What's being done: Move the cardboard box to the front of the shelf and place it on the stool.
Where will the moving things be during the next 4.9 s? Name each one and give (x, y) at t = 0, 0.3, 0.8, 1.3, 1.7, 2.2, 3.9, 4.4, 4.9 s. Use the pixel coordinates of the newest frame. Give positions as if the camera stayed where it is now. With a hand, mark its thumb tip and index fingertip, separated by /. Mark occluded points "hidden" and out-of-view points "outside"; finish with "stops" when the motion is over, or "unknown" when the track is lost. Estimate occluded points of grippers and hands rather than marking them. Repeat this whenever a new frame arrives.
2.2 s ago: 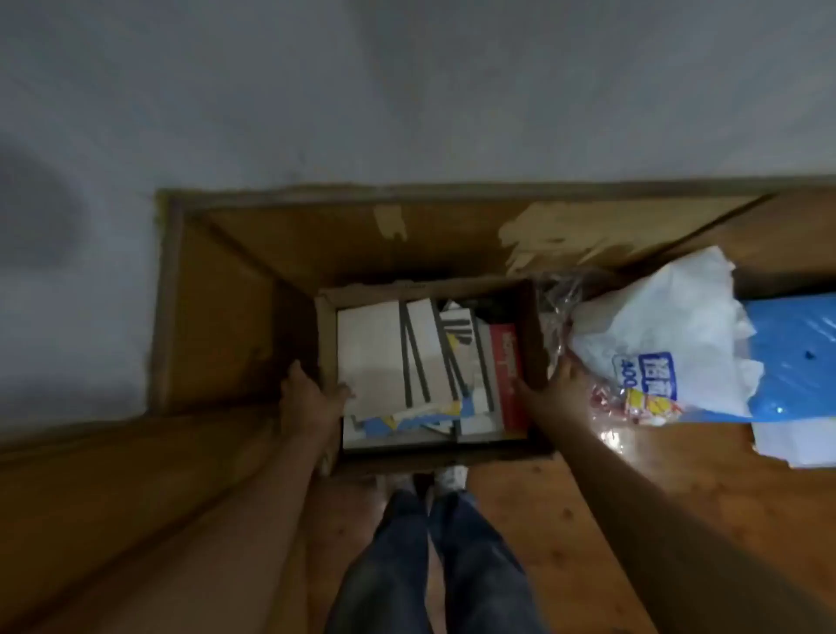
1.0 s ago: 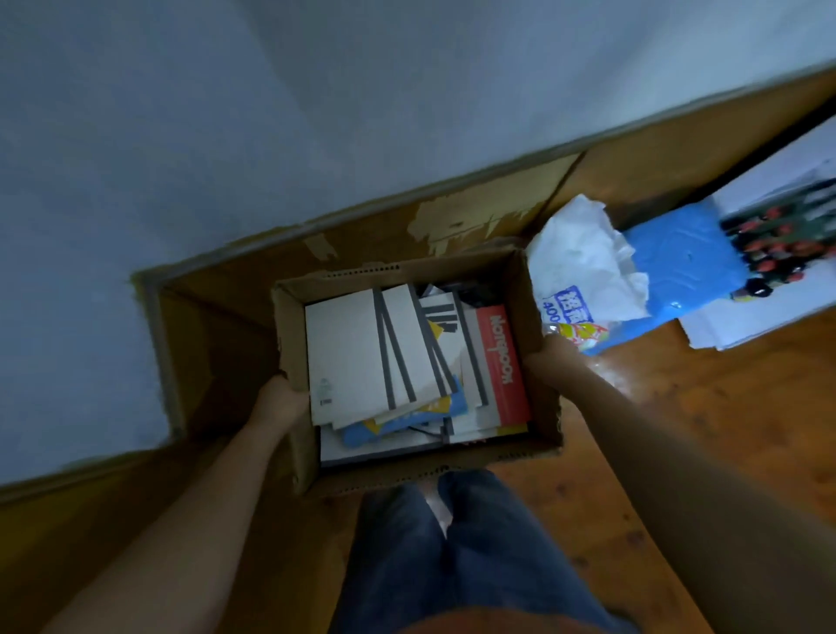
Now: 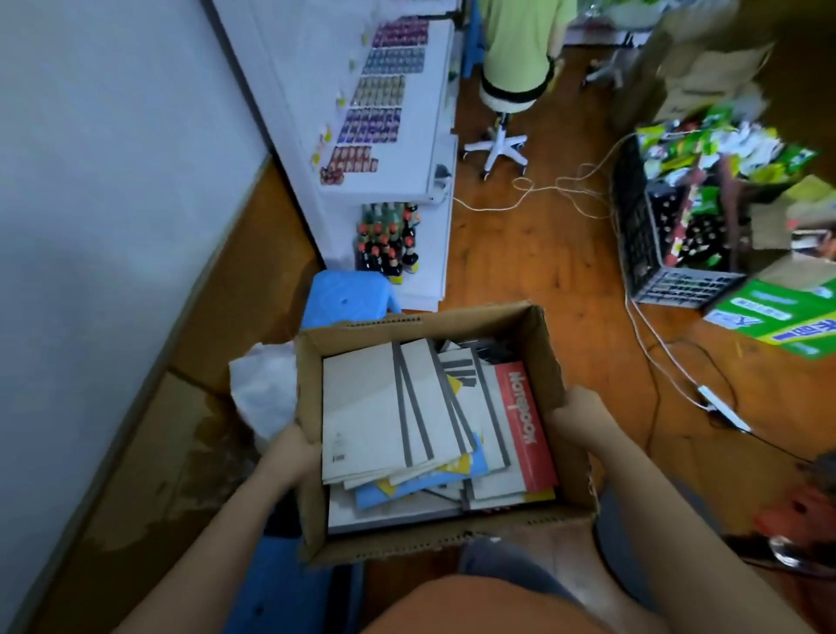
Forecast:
open cardboard box: (441, 431) (517, 336) (576, 230) (621, 155) (650, 116) (661, 65) outside outside outside
left hand: (329, 437)/(334, 440) (416, 319)/(414, 323) (485, 196)/(482, 201) (537, 122)/(534, 123) (569, 98)/(561, 104) (596, 43)/(596, 42) outside outside outside
right hand: (554, 414)/(555, 420) (632, 334)/(634, 339) (684, 229)/(683, 235) (721, 156)/(724, 161) (759, 91)/(761, 95) (743, 47)/(748, 43) outside outside outside

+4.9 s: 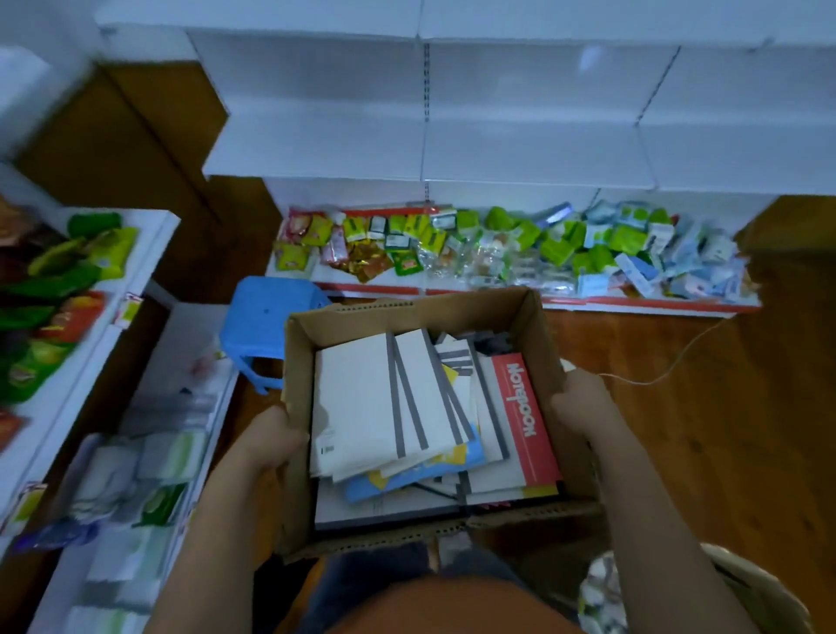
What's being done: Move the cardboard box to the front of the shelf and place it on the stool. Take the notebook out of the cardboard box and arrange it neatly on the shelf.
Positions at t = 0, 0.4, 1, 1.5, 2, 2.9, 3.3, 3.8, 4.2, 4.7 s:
open cardboard box: (435, 421) (320, 292) (254, 250) (265, 261) (286, 284) (291, 278) stops
bunch of mostly yellow-striped notebooks: (384, 403) (384, 403) (384, 403) (384, 403) (384, 403) (384, 403) (247, 308) (238, 294) (200, 256) (317, 147)
bunch of mostly blue-striped notebooks: (425, 464) (425, 464) (425, 464) (425, 464) (425, 464) (425, 464) (283, 277) (280, 276) (288, 220) (413, 128)
yellow-striped notebook: hidden hidden hidden hidden hidden hidden hidden hidden (264, 219) (391, 112)
left hand: (303, 431)/(303, 425) (236, 344)/(239, 344) (217, 335)/(216, 338) (245, 342)/(246, 341) (227, 341)/(229, 345) (267, 294)/(232, 288) (285, 307)/(237, 310) (251, 310)/(233, 299) (223, 265)/(210, 264) (334, 159)/(326, 157)
right hand: (554, 394)/(551, 402) (409, 257)/(404, 261) (305, 210)/(304, 201) (283, 225)/(292, 229) (279, 235)/(283, 235) (270, 253)/(259, 242) (267, 278)/(275, 269) (268, 270)/(264, 271) (282, 203)/(276, 197) (419, 112)/(416, 106)

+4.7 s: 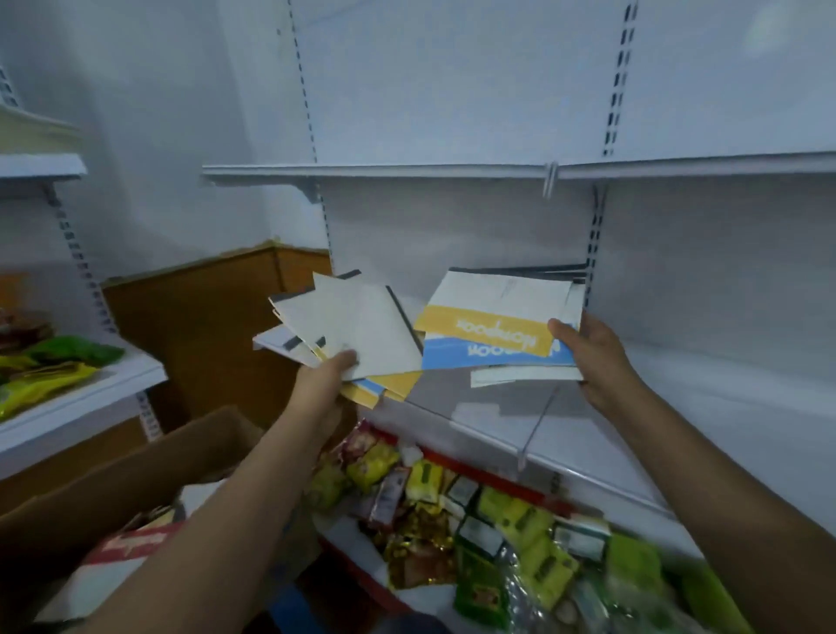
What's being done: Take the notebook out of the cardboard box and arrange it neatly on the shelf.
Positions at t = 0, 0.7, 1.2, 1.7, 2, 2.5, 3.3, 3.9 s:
bunch of mostly yellow-striped notebooks: (350, 333) (478, 373) (448, 358) stops
bunch of mostly blue-striped notebooks: (503, 329) (645, 395) (612, 386) stops
yellow-striped notebook: (494, 314) (610, 388) (623, 395) (685, 332) (570, 406) (547, 367) (593, 393) (565, 412)
yellow-striped notebook: (368, 327) (492, 373) (491, 352) (518, 365) (524, 375) (510, 337) (596, 381) (566, 397)
yellow-striped notebook: hidden hidden hidden hidden hidden (458, 346) (480, 330) (469, 370)
left hand: (357, 356)/(351, 349) (500, 376)/(461, 340) (477, 330)/(477, 339) (485, 382)/(491, 379) (491, 385)/(502, 391) (504, 358)/(512, 365) (459, 324)/(452, 335) (459, 364)/(420, 346)
right hand: (548, 324)/(548, 316) (634, 423)/(660, 387) (667, 415)/(673, 423) (734, 373)/(744, 353) (626, 415)/(623, 405) (646, 360)/(623, 372) (617, 400)/(613, 384) (588, 399)/(595, 404)

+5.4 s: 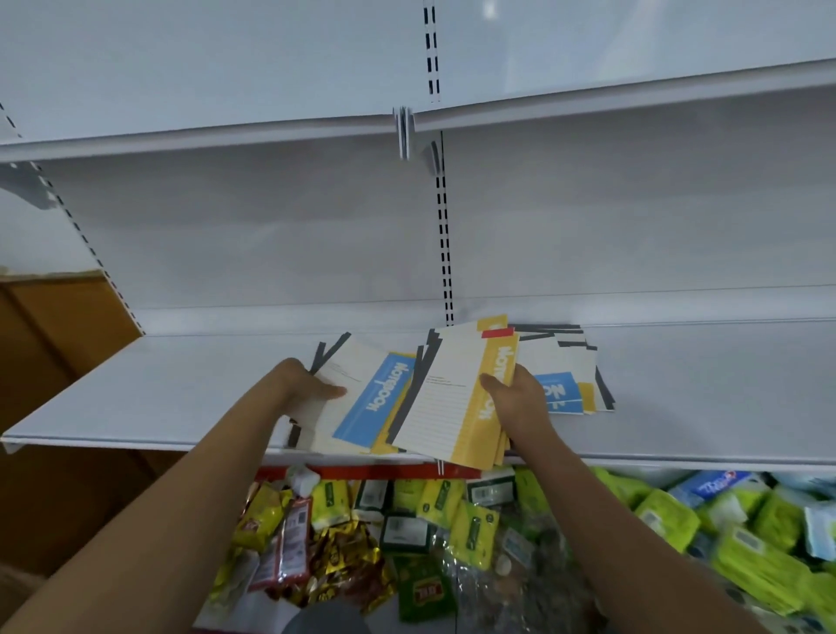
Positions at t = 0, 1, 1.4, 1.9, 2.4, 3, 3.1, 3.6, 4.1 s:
bunch of mostly yellow-striped notebooks: (359, 396) (396, 315) (389, 352) (341, 381) (330, 381) stops
bunch of mostly blue-striped notebooks: (559, 373) (559, 373) (559, 373) (559, 373) (568, 358) (591, 359) (574, 352) (565, 345) (582, 339)
left hand: (345, 392)/(312, 390) (379, 337)/(362, 305) (373, 381)/(364, 374) (349, 369)/(331, 335) (491, 385)/(466, 356) (483, 339)/(455, 318) (503, 340)/(468, 325) (524, 340)/(497, 343) (532, 358)/(491, 346)
right hand: (485, 373)/(486, 369) (426, 317)/(430, 294) (403, 372)/(415, 359) (510, 366)/(539, 354) (571, 378)/(598, 347) (614, 360)/(628, 366) (596, 367)/(615, 356) (589, 358)/(618, 339) (573, 368)/(624, 338)

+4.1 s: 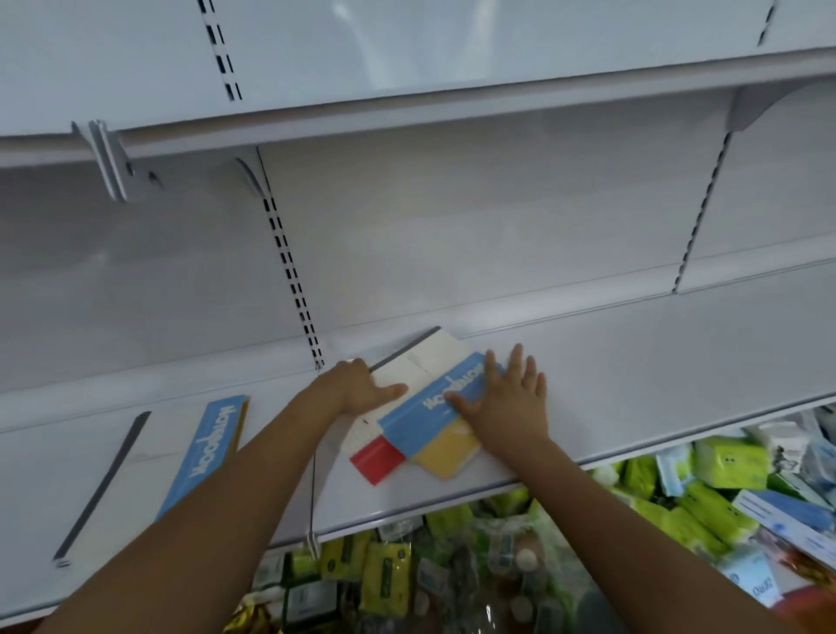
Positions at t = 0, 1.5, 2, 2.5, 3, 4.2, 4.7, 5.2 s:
bunch of mostly blue-striped notebooks: (425, 403) (357, 407) (368, 408) (506, 390) (561, 374) (455, 437) (338, 472) (321, 423)
few blue-striped notebooks: hidden (323, 373) (331, 359) (345, 359) (392, 423) (363, 417) hidden hidden
left hand: (408, 387)/(366, 378) (352, 379)/(353, 366) (333, 372)/(345, 360) (319, 404)/(312, 370) (364, 479)/(391, 435) (333, 435)/(291, 414) (358, 404)/(354, 405) (383, 405)/(354, 379)
right hand: (449, 392)/(493, 349) (464, 360)/(457, 354) (468, 383)/(458, 384) (529, 377)/(519, 361) (587, 359)/(571, 361) (485, 383)/(484, 382) (399, 403)/(406, 405) (409, 360)/(422, 340)

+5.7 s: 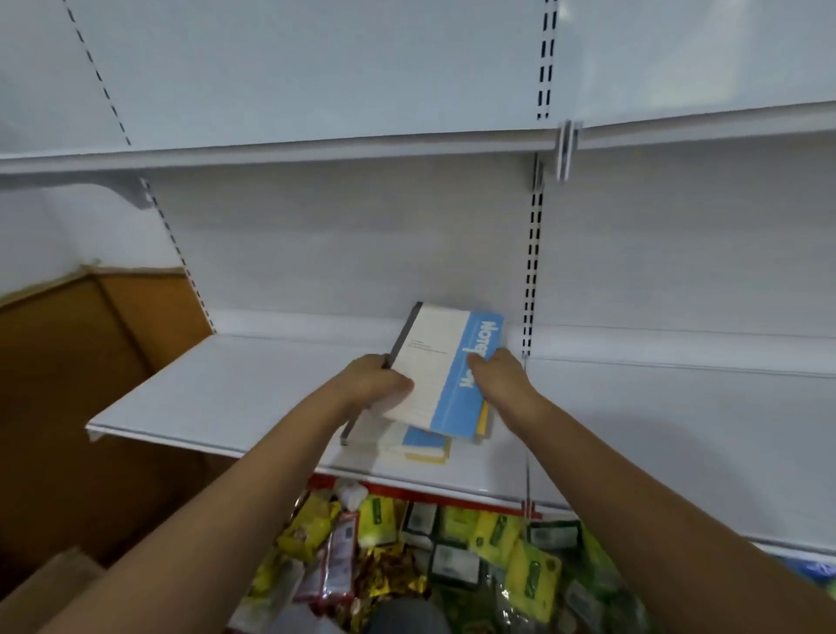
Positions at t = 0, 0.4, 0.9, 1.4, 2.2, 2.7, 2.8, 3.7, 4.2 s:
bunch of mostly yellow-striped notebooks: (398, 438) (408, 425) (475, 348) (476, 366) (631, 426) (620, 412) (602, 400) (601, 411) hidden
bunch of mostly blue-striped notebooks: (441, 370) (414, 400) (474, 352) (476, 371) (631, 415) (619, 403) (602, 392) (601, 403) hidden
left hand: (411, 382)/(400, 380) (405, 386)/(391, 403) (455, 351)/(439, 332) (445, 419)/(433, 370) (581, 431)/(568, 416) (577, 461)/(579, 406) (559, 450)/(563, 400) (264, 473)/(230, 421) outside
right hand: (467, 357)/(470, 360) (441, 392)/(445, 394) (505, 316)/(507, 315) (502, 389)/(512, 360) (641, 405)/(649, 423) (634, 384)/(645, 406) (621, 380)/(632, 401) (455, 365)/(474, 334) outside/(115, 576)

